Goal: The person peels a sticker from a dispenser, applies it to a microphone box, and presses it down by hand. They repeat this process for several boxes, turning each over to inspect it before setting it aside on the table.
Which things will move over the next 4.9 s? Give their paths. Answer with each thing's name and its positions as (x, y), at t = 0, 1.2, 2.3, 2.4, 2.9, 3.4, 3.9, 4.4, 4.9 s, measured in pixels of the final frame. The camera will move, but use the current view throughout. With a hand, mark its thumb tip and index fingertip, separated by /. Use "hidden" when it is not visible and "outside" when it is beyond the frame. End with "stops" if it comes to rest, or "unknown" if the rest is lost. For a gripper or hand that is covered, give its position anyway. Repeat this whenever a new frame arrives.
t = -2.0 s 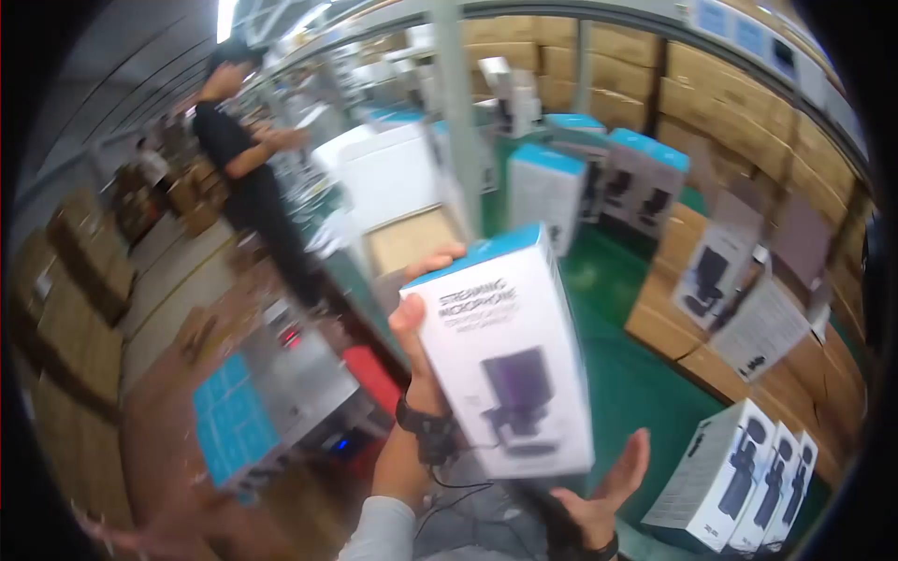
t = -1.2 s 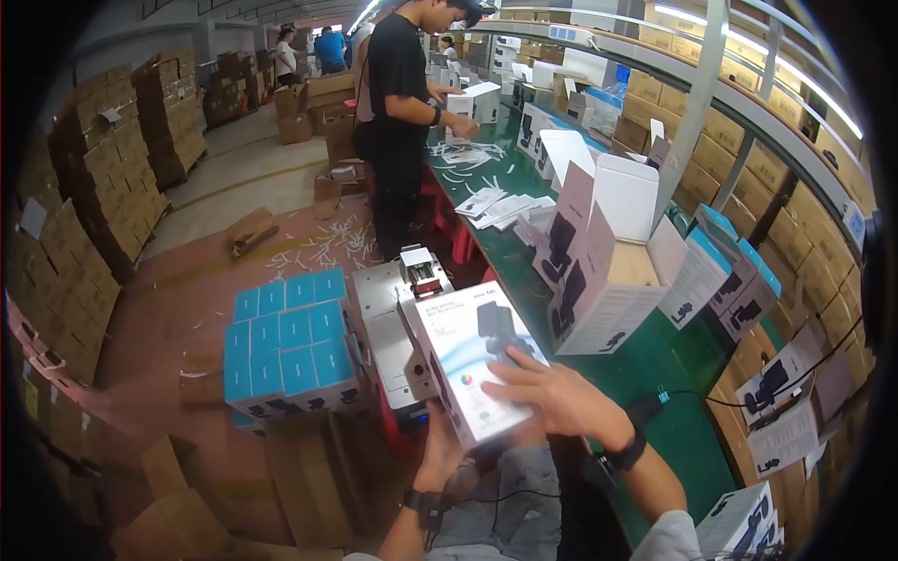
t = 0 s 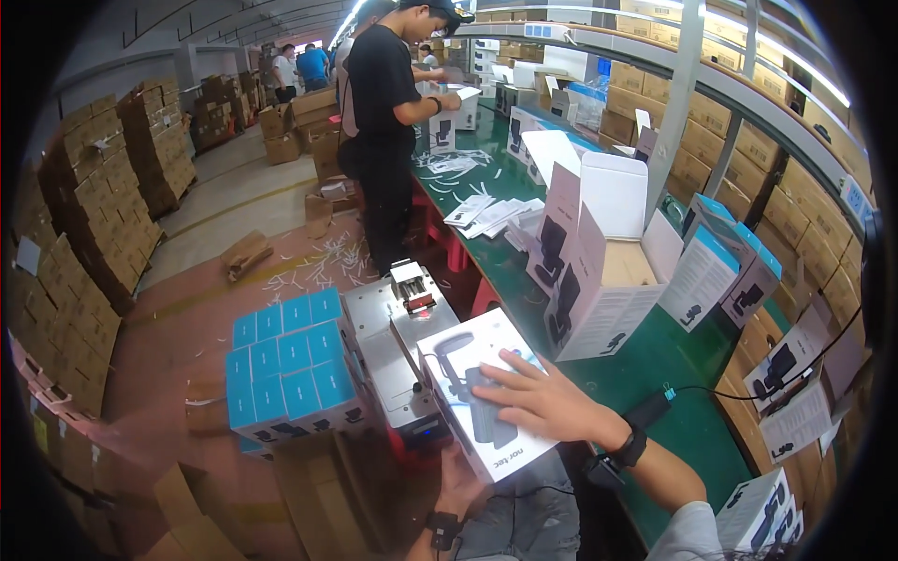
white and teal microphone box: (484, 393) (740, 497) (749, 514) stops
white and teal microphone box: (697, 278) (697, 278) (698, 334) (674, 392) (516, 429) (447, 314) (536, 398) (496, 398) (470, 366)
left hand: (453, 439)/(481, 421) (727, 500)/(727, 483) (676, 283)/(673, 267) (645, 324)/(657, 305) (439, 414)/(483, 395) (449, 419)/(476, 401) (497, 408)/(515, 392) (459, 436)/(484, 419) (418, 423)/(460, 402)
right hand: (508, 414)/(483, 385) (677, 560)/(688, 532) (666, 497)/(694, 481) (667, 494)/(710, 466) (559, 496)/(551, 455) (489, 370)/(459, 323) (613, 463)/(615, 395) (489, 419)/(465, 382) (459, 402)/(440, 358)

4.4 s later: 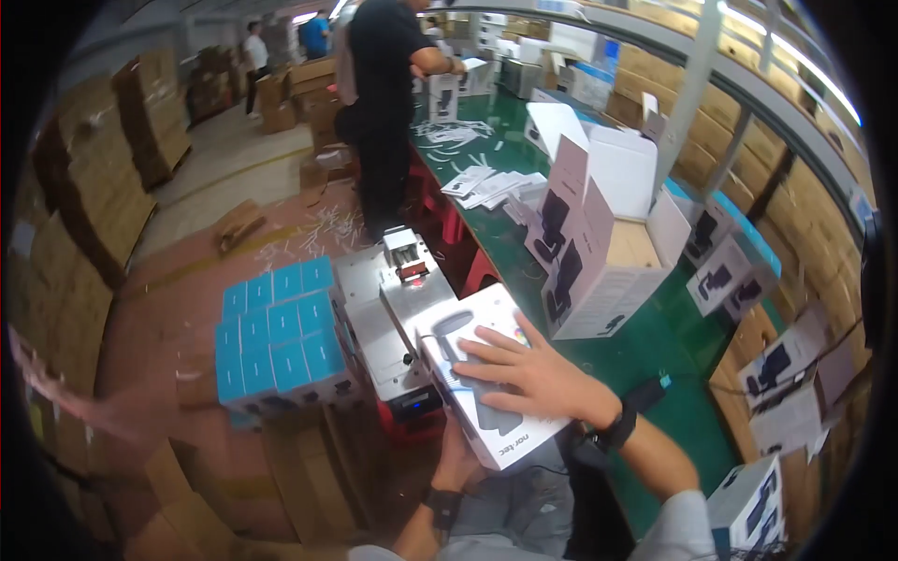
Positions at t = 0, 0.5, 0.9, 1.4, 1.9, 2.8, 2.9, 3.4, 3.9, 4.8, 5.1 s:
white and teal microphone box: (491, 376) (474, 344) (676, 470) (743, 489) stops
white and teal microphone box: (723, 276) (723, 276) (723, 276) (723, 276) (723, 276) (759, 262) (747, 261) (531, 397) (461, 315) (518, 360) (530, 355)
left hand: (452, 414)/(478, 397) (411, 400)/(454, 379) (597, 485)/(617, 446) (722, 465)/(724, 463) (728, 257)/(718, 254) (762, 295)/(734, 221) (755, 315)/(706, 210) (485, 385)/(471, 354) (430, 409)/(448, 391) (465, 381)/(500, 368) (497, 378)/(494, 359)
right hand: (484, 398)/(460, 359) (453, 379)/(435, 333) (669, 502)/(704, 466) (626, 529)/(647, 512) (644, 509)/(643, 504) (640, 526)/(644, 521) (635, 517)/(643, 506) (558, 471)/(541, 441) (502, 376)/(465, 324) (548, 409)/(538, 342) (537, 409)/(536, 343)

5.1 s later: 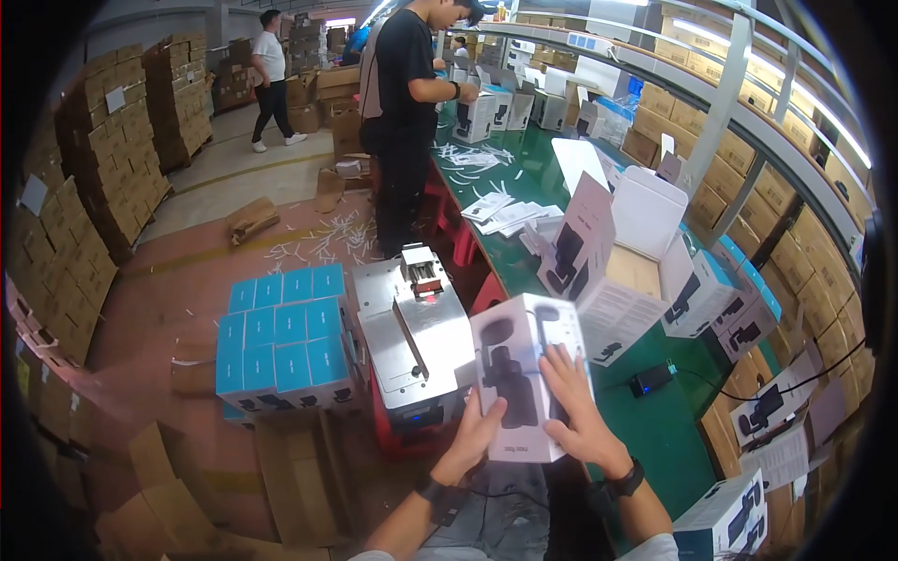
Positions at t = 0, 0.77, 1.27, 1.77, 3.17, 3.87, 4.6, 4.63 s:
white and teal microphone box: (530, 379) (656, 438) (658, 436) (658, 436) (658, 436) (665, 451) (572, 417) (560, 411)
left hand: (498, 398)/(495, 380) (418, 283)/(405, 252) (420, 273)/(408, 259) (426, 273)/(412, 259) (419, 279)/(412, 270) (564, 455)/(574, 429) (526, 478)/(542, 451) (507, 462)/(535, 442)
right hand: (538, 430)/(541, 367) (648, 449)/(664, 406) (428, 299)/(433, 288) (447, 278)/(447, 280) (450, 337)/(454, 334) (694, 484)/(707, 463) (568, 516)/(597, 454) (551, 511)/(572, 446)

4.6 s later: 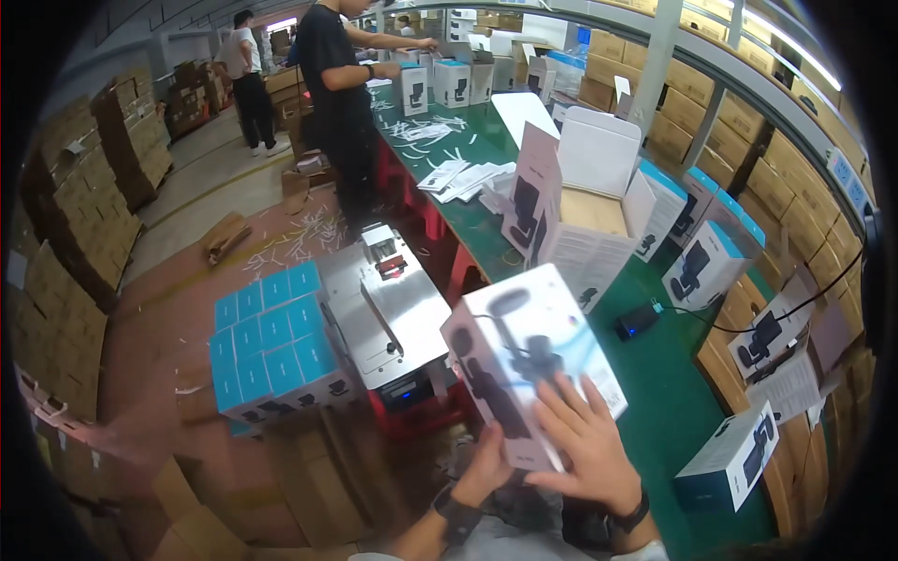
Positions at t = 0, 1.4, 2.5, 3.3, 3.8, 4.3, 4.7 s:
white and teal microphone box: (533, 367) (546, 391) (399, 275) (706, 458) (727, 483) stops
metal sticker dispenser machine: (386, 311) (386, 311) (386, 311) (386, 311) (386, 311) (337, 334) (369, 347)
left hand: (491, 427)/(519, 403) (495, 386)/(492, 361) (407, 400)/(425, 377) (673, 504)/(695, 446) (553, 469)/(563, 474) (431, 396)/(442, 393) (455, 371)/(468, 376)
right hand: (538, 472)/(545, 403) (596, 410)/(603, 352) (387, 288)/(367, 264) (751, 496)/(739, 472) (634, 500)/(628, 492) (589, 470)/(598, 455) (586, 458)/(598, 443)

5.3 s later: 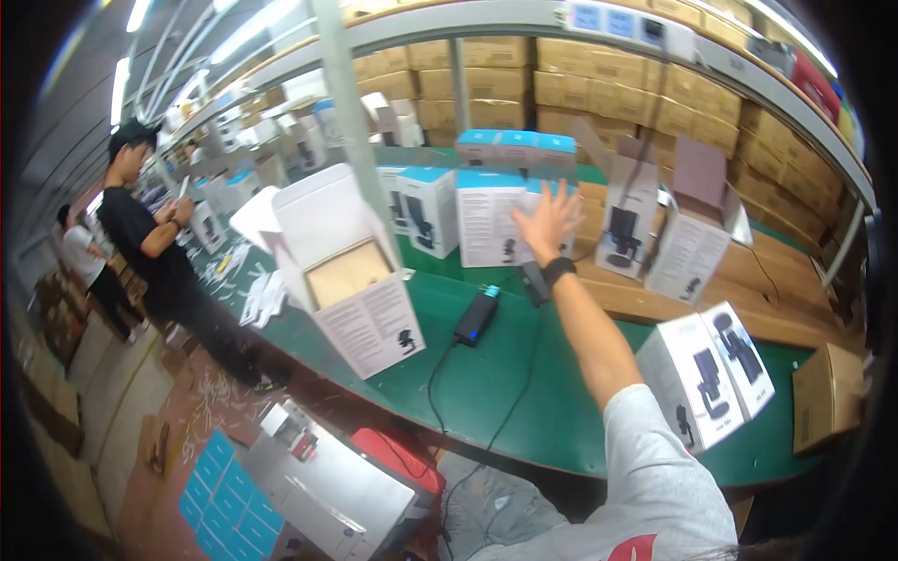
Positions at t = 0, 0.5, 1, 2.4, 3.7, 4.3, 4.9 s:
white and teal microphone box: (551, 217) (569, 221) (480, 399) (443, 511) (462, 490) (664, 387) (745, 381)
left hand: (374, 481)/(392, 483) outside (408, 509)/(415, 469) (419, 501)/(441, 474) (431, 545)/(461, 506) (650, 463)/(630, 414) (615, 353)/(611, 350)
right hand: (519, 210)/(550, 182) (566, 194)/(582, 177) (557, 311)/(524, 294) (488, 539)/(455, 521) (467, 543)/(430, 512) (644, 497)/(660, 444) (652, 457)/(657, 444)

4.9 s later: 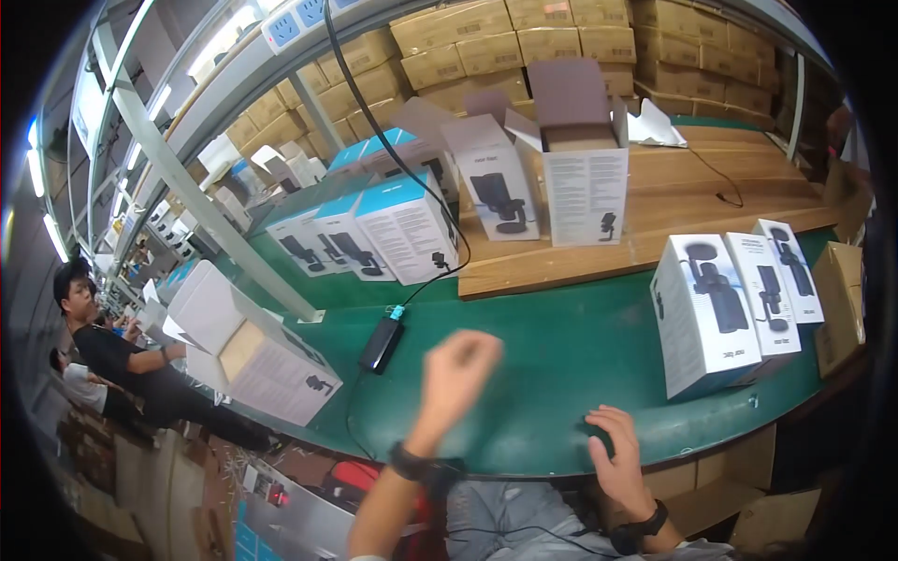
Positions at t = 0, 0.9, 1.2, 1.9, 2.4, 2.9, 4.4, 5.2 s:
white and teal microphone box: (410, 229) (384, 236) (355, 419) (367, 491) (422, 484) (392, 497) (537, 471) (575, 400)
left hand: (502, 345)/(501, 341) (371, 219)/(329, 197) (223, 445)/(252, 385) outside/(400, 545) (424, 527)/(420, 503) (372, 558)/(370, 524) (482, 557)/(480, 533) (484, 491)/(493, 418)
right hand: (592, 445)/(594, 428) (564, 449)/(568, 422) (454, 483)/(441, 413) (377, 548)/(325, 558) outside outside/(329, 537) (467, 535)/(460, 496) (554, 482)/(581, 430)

